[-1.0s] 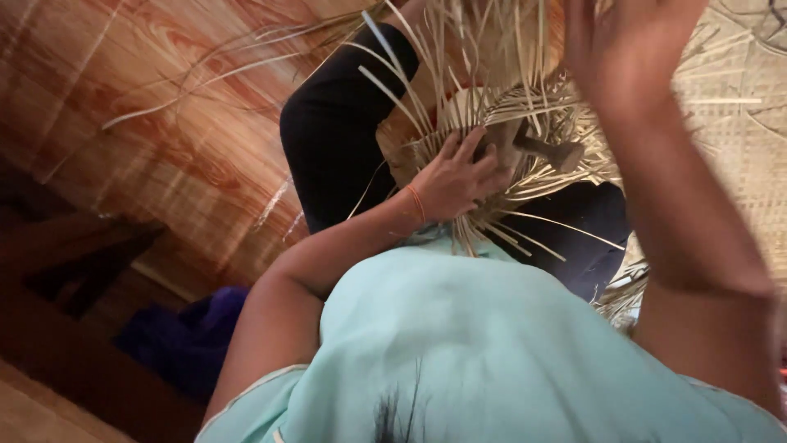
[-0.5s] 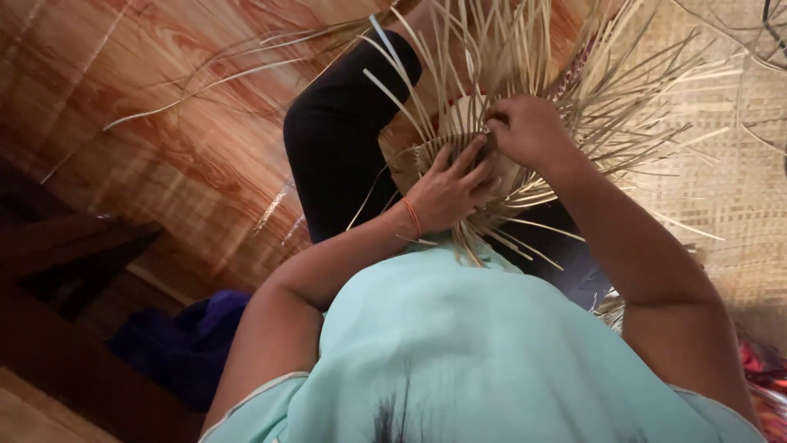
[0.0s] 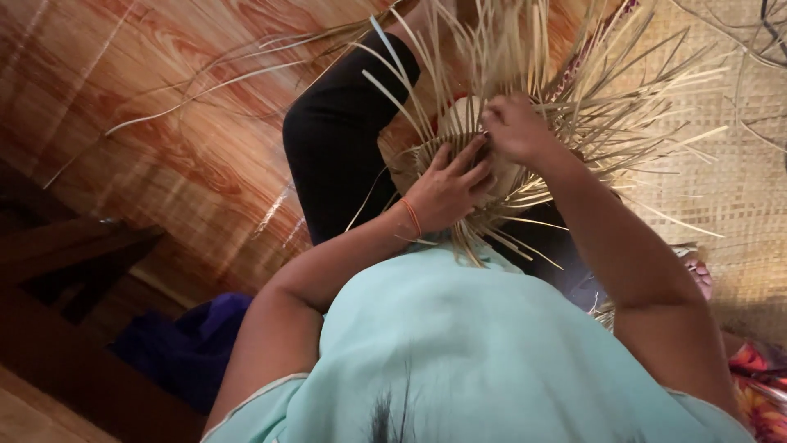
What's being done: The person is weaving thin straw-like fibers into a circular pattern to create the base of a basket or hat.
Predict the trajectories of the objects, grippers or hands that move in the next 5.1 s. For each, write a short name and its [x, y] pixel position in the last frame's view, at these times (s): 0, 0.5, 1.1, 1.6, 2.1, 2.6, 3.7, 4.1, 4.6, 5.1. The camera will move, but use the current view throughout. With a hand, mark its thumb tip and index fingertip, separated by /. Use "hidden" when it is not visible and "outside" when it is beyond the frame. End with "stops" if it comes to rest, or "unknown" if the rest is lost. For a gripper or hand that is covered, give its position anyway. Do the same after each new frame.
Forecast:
left hand: [469, 203]/[491, 171] [476, 123]/[478, 114] [476, 155]/[473, 156] [486, 171]/[481, 170] [489, 172]/[494, 168] [410, 137]/[411, 138] [424, 131]/[427, 134] [424, 133]/[429, 142] [426, 135]/[430, 141] [423, 143]/[430, 146]
right hand: [482, 116]/[487, 112] [560, 150]/[568, 159] [486, 128]/[489, 112] [488, 128]/[488, 116] [487, 118]/[487, 111] [496, 123]/[500, 89] [452, 163]/[483, 120] [443, 142]/[425, 143] [443, 143]/[431, 140] [432, 130]/[433, 123]

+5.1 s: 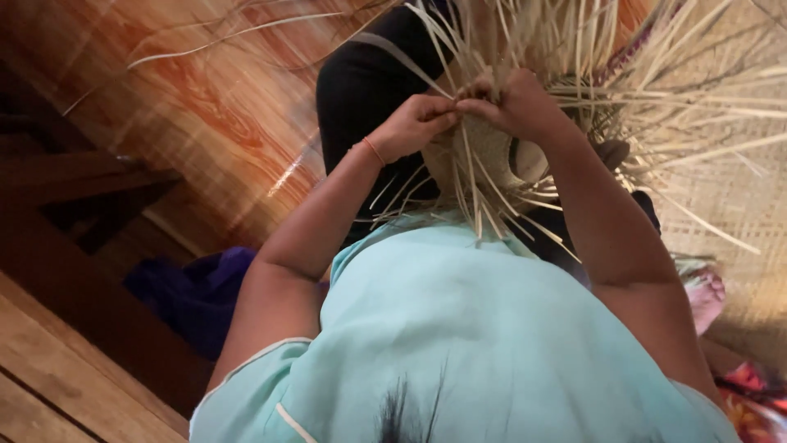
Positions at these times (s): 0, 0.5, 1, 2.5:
left hand: [453, 121]/[460, 126] [455, 117]/[452, 116] [449, 110]/[445, 113] [456, 112]/[462, 121]
right hand: [466, 108]/[468, 101] [463, 115]/[464, 106] [460, 107]/[461, 96] [465, 133]/[461, 124]

